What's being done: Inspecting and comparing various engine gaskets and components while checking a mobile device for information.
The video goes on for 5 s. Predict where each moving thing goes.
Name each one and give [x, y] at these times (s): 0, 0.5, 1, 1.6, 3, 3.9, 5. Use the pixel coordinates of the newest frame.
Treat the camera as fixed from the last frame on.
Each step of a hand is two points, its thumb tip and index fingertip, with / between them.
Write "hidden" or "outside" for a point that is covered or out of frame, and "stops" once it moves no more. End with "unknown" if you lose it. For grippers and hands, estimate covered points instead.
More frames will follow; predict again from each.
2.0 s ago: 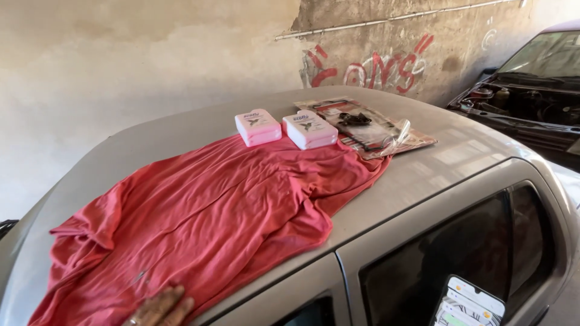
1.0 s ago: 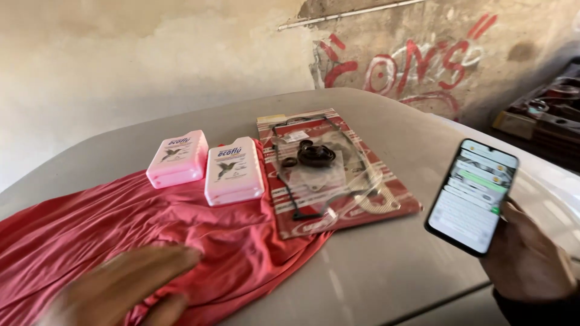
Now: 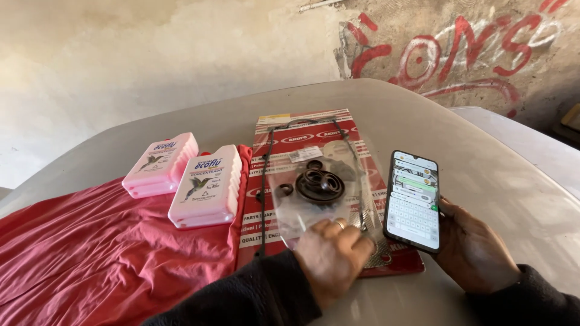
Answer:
black smartphone: [413, 201] [432, 192] [434, 171] [408, 173] [412, 174] [402, 169] [386, 182]
clear bag of black ring seals: [318, 188] [352, 185] [370, 191] [334, 178] [310, 148] [321, 164] [316, 151]
clear plastic wrap: [349, 237] [360, 231] [360, 231] [360, 231] [351, 213] [336, 239] [336, 239]
left hand: [356, 256]/[358, 249] [329, 177]/[311, 157] [351, 195]/[351, 168] [336, 197]/[331, 175] [368, 200]/[330, 192] [321, 194]/[320, 183] [313, 170]/[316, 162]
right hand: [441, 199]/[409, 195] [459, 190]/[428, 188] [459, 171]/[433, 165] [431, 171]/[410, 167] [438, 174]/[417, 171] [426, 170]/[403, 162] [412, 181]/[393, 176]

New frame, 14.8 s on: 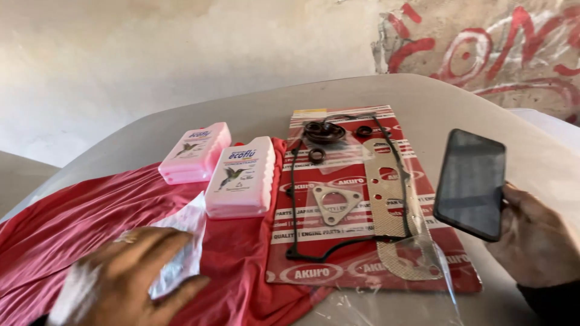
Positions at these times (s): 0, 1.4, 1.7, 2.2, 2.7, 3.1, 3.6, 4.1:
black smartphone: [470, 184] [419, 198] [423, 201] [423, 205] [433, 198] [427, 183] hidden hidden
long silver manifold gasket: [391, 199] [363, 206] [362, 195] [342, 157] [237, 112] [210, 178] outside hidden
clear bag with dark gasket: [179, 245] [187, 255] stops
left hand: [205, 279]/[189, 237] [355, 145]/[339, 140] [347, 134]/[337, 133] [306, 84]/[298, 91] [157, 29]/[160, 40] [155, 116]/[144, 113] outside unknown
right hand: [504, 187]/[475, 181] [447, 193]/[421, 191] [453, 197]/[426, 196] [451, 201]/[426, 201] [463, 201]/[444, 198] [457, 183]/[438, 181] [436, 167]/[427, 165] unknown

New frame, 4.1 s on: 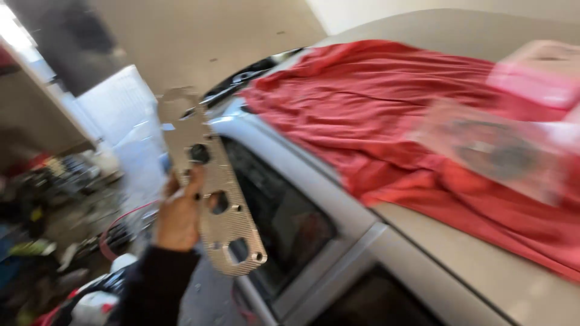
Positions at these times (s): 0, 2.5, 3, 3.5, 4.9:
black smartphone: hidden [225, 227] [211, 169] [201, 129] [100, 113]
long silver manifold gasket: [210, 183] [70, 269] [80, 224] [106, 196] [116, 176]
left hand: [196, 168]/[198, 161] [43, 293]/[45, 288] [64, 238]/[63, 237] [100, 206]/[99, 206] [125, 175]/[122, 180]

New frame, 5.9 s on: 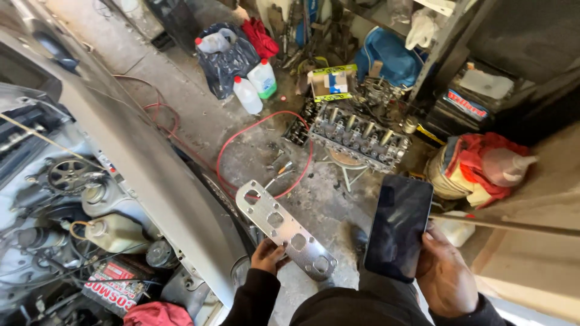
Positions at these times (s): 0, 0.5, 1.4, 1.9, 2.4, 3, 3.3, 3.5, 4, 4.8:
black smartphone: [399, 227] [378, 206] [397, 130] [392, 110] [374, 130] [352, 127] [363, 128] [368, 128] [367, 127] [373, 129]
long silver manifold gasket: [286, 230] [270, 253] hidden hidden hidden hidden hidden hidden hidden hidden
left hand: [281, 246]/[279, 237] [269, 269]/[266, 263] [283, 244]/[287, 233] [430, 239]/[431, 233] [339, 145]/[344, 138] [331, 153]/[349, 116] [340, 156]/[357, 115] [339, 151]/[361, 114] [351, 153]/[363, 115] [338, 149]/[360, 117]
right hand: [428, 237]/[410, 218] [398, 210]/[389, 183] [409, 146]/[396, 114] [408, 121]/[394, 95] [388, 140]/[381, 117] [360, 158]/[365, 122] [362, 163]/[377, 124] [362, 159]/[378, 126] [368, 156]/[380, 123] [383, 156]/[385, 128]

